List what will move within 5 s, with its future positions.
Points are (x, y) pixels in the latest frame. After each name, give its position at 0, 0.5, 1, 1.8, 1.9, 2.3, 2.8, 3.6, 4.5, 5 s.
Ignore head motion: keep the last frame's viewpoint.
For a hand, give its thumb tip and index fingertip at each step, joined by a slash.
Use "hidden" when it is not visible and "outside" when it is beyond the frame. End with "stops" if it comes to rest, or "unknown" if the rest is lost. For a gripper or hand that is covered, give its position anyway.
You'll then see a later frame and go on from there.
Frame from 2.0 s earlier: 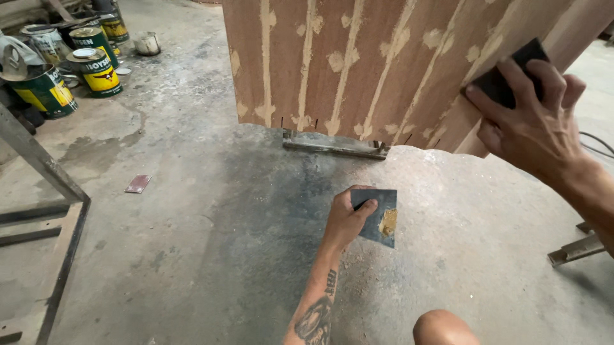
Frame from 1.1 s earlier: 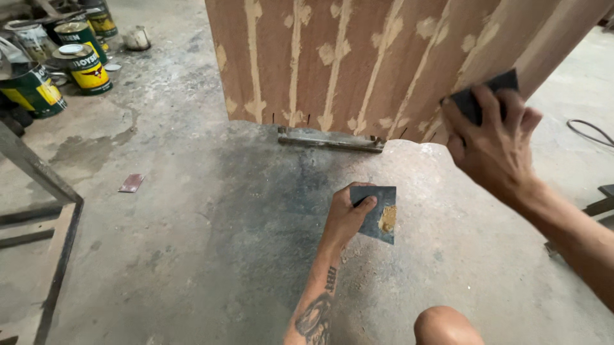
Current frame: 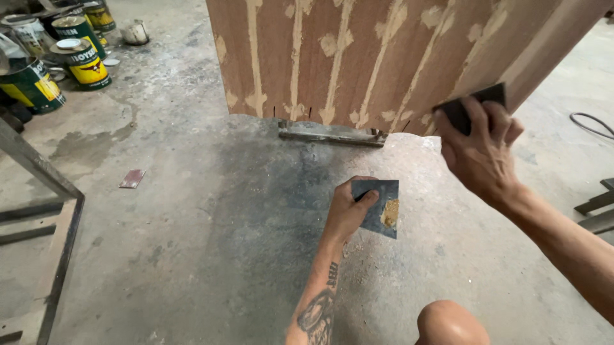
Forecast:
dark scraper with a blob of yellow putty: (378, 206) (375, 206) (361, 193) (365, 189) (364, 197) (354, 186) (372, 191) (367, 188) (389, 176) (598, 4)
plain dark scraper: (472, 108) (461, 121) (430, 192) (410, 185) (404, 196) (446, 196) (551, 9) (539, 7) outside outside
left hand: (376, 193)/(377, 183) (374, 191)/(375, 182) (355, 180)/(353, 169) (363, 181)/(363, 174) (365, 179)/(366, 173) (350, 170)/(348, 163) (369, 177)/(368, 172) (362, 175)/(363, 173) (383, 154)/(380, 155) outside
right hand: (451, 137)/(438, 123) (444, 148)/(432, 131) (424, 212)/(412, 184) (403, 220)/(387, 193) (401, 226)/(385, 198) (444, 216)/(424, 187) (536, 67)/(507, 44) (519, 65)/(497, 39) (575, 48)/(586, 6) outside

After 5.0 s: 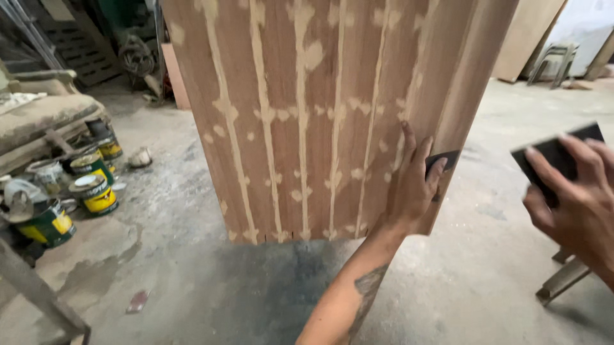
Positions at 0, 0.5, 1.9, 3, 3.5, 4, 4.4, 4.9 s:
dark scraper with a blob of yellow putty: (440, 171) (408, 181) (327, 118) (325, 119) (327, 119) (345, 135) (375, 173) (375, 177)
plain dark scraper: (558, 161) (552, 182) (434, 106) (440, 86) (428, 118) (452, 149) (428, 173) (426, 175)
left hand: (443, 163)/(430, 139) (409, 160)/(409, 160) (316, 93)/(311, 93) (314, 95)/(313, 95) (316, 96)/(314, 96) (335, 119)/(335, 118) (368, 154)/(371, 153) (371, 153)/(371, 158)
right hand: (534, 185)/(527, 154) (529, 217)/(523, 176) (437, 136)/(413, 124) (439, 119)/(419, 103) (419, 149)/(402, 130) (438, 177)/(426, 147) (424, 205)/(406, 179) (430, 205)/(405, 190)

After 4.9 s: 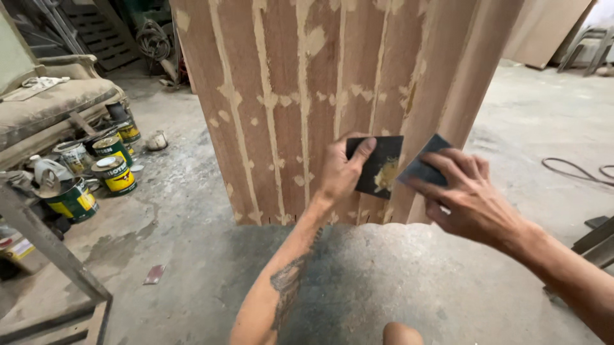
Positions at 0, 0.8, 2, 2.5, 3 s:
dark scraper with a blob of yellow putty: (376, 165) (354, 135) stops
plain dark scraper: (428, 165) (448, 51) (455, 7) (471, 4) (463, 34)
left hand: (371, 141)/(373, 146) (347, 107)/(348, 111) stops
right hand: (430, 194)/(405, 178) (446, 90)/(426, 81) (442, 62)/(429, 40) (446, 50)/(437, 27) (440, 82)/(427, 58)

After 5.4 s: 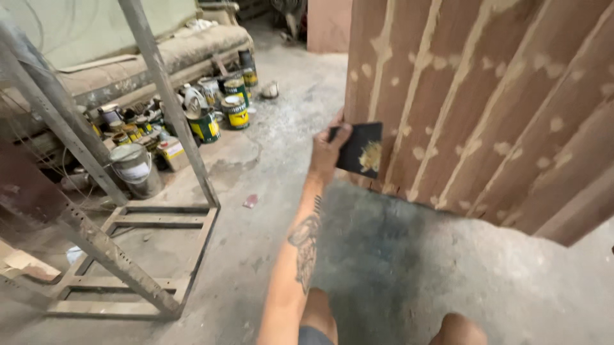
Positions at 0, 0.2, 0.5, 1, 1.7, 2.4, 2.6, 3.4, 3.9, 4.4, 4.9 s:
dark scraper with a blob of yellow putty: (358, 149) (351, 169) (347, 170) (348, 173) (372, 254) (414, 105) (409, 105) (404, 108) stops
plain dark scraper: hidden hidden outside (551, 312) (500, 287) (455, 228) (457, 222) (445, 223) (457, 215) stops
left hand: (356, 125)/(356, 119) (346, 146)/(344, 135) (342, 146)/(345, 147) (345, 152)/(347, 141) (362, 231)/(355, 237) (415, 73)/(404, 79) (412, 74)/(404, 81) (410, 78)/(401, 82) (409, 80)/(399, 94) (410, 81)/(400, 91) (408, 80)/(400, 89)

